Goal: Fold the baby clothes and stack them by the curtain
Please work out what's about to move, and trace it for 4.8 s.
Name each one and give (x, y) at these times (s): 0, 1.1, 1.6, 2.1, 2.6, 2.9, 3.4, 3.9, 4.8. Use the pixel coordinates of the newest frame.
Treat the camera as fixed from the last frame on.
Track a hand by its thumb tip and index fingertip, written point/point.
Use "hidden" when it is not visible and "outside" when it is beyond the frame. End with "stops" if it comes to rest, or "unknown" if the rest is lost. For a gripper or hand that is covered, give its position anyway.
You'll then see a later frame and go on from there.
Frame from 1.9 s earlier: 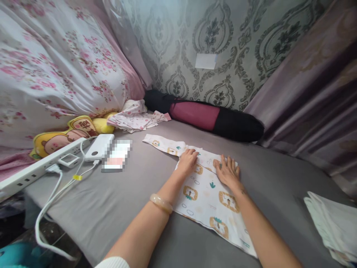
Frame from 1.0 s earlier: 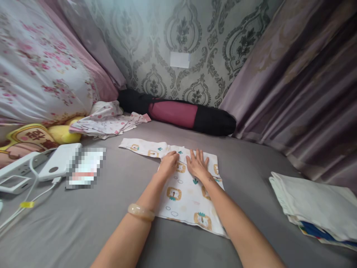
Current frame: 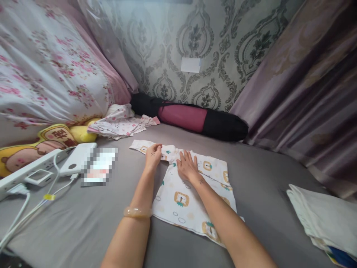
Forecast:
left hand: (160, 146)/(163, 145) (144, 148)/(145, 144) (151, 132)/(148, 126) (179, 134)/(176, 125) (200, 150)/(199, 141) (205, 159)/(204, 148) (209, 173)/(213, 161) (185, 154)/(190, 148) (156, 161)/(157, 155)
right hand: (178, 160)/(181, 152) (174, 156)/(174, 152) (168, 156)/(173, 151) (183, 153)/(183, 149) (214, 155)/(210, 154) (218, 156)/(213, 155) (219, 152)/(213, 156) (210, 163)/(213, 158) (224, 165)/(227, 160)

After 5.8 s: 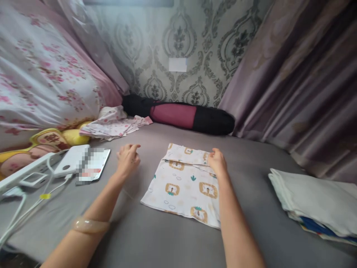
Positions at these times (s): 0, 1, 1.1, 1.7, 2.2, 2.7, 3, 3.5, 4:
left hand: (136, 153)/(141, 146) (183, 155)/(182, 148) (181, 154)/(180, 148) (179, 155)/(177, 148) (183, 155)/(182, 148) (183, 156)/(183, 148) (186, 160)/(188, 152) (186, 159)/(188, 152) (182, 157)/(185, 150)
right hand: (210, 154)/(211, 149) (188, 158)/(189, 151) (189, 158)/(192, 151) (199, 160)/(199, 153) (203, 158)/(206, 152) (202, 159)/(205, 152) (196, 159)/(198, 151) (194, 158)/(195, 151) (185, 157)/(185, 150)

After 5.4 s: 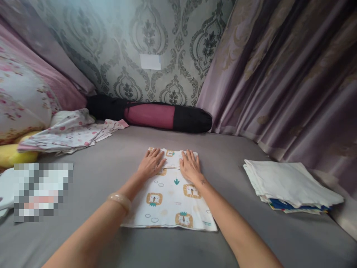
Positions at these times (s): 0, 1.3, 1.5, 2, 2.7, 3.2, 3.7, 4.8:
white baby shirt with lion print: (172, 186) (172, 186) (172, 186) (172, 186) (172, 186) (170, 186) (170, 187) (173, 168)
left hand: (165, 160)/(164, 153) (161, 191)/(165, 175) (160, 196)/(164, 180) (156, 216)/(164, 199) (166, 235)/(169, 222) (159, 223)/(164, 220) (128, 212)/(135, 210) (143, 160)/(146, 162)
right hand: (181, 160)/(182, 152) (178, 191)/(176, 178) (180, 198)/(177, 182) (182, 216)/(177, 197) (180, 230)/(173, 219) (185, 226)/(178, 225) (214, 225)/(198, 220) (203, 164)/(202, 165)

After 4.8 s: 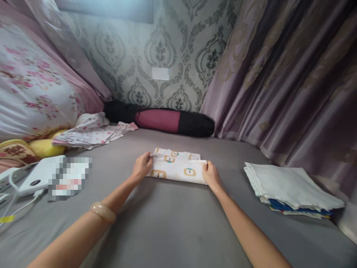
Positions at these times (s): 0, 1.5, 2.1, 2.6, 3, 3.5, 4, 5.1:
left hand: (152, 157)/(153, 160) (157, 148)/(155, 146) (174, 158)/(176, 153) (174, 157)/(171, 151) (172, 158)/(169, 150) (168, 158)/(164, 151) stops
right hand: (205, 164)/(204, 166) (204, 156)/(204, 156) (177, 159)/(176, 152) (178, 158)/(181, 152) (180, 159)/(184, 152) (184, 160)/(188, 152) (186, 163)/(190, 154) (186, 160)/(191, 154)

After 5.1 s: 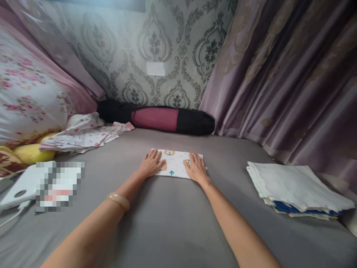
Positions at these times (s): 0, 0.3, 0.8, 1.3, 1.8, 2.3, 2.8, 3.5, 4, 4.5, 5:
left hand: (164, 161)/(162, 153) (168, 159)/(166, 153) (175, 162)/(174, 155) (153, 160)/(155, 158) (147, 158)/(150, 157) (144, 157)/(147, 156) (144, 156)/(147, 156) (138, 154)/(141, 152) (142, 155)/(145, 152) (146, 156)/(150, 153) (151, 158)/(154, 153)
right hand: (185, 161)/(190, 154) (183, 160)/(186, 153) (180, 161)/(182, 154) (169, 160)/(173, 152) (161, 157)/(165, 150) (159, 157)/(165, 150) (152, 157)/(158, 150) (144, 158)/(148, 151) (150, 156)/(153, 149) (151, 159)/(154, 152) (163, 157)/(166, 150)

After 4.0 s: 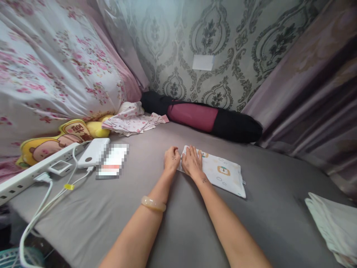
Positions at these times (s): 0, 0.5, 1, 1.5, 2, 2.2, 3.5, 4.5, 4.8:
left hand: (176, 151)/(178, 148) (180, 153)/(183, 151) (185, 155)/(188, 151) (187, 160)/(191, 155) (187, 160)/(191, 156) (187, 160)/(190, 156) (189, 161)/(192, 157) (195, 162)/(196, 157) (200, 166)/(201, 158)
right hand: (184, 154)/(187, 147) (185, 157)/(187, 150) (198, 158)/(200, 151) (200, 163)/(203, 155) (208, 163)/(211, 156) unknown

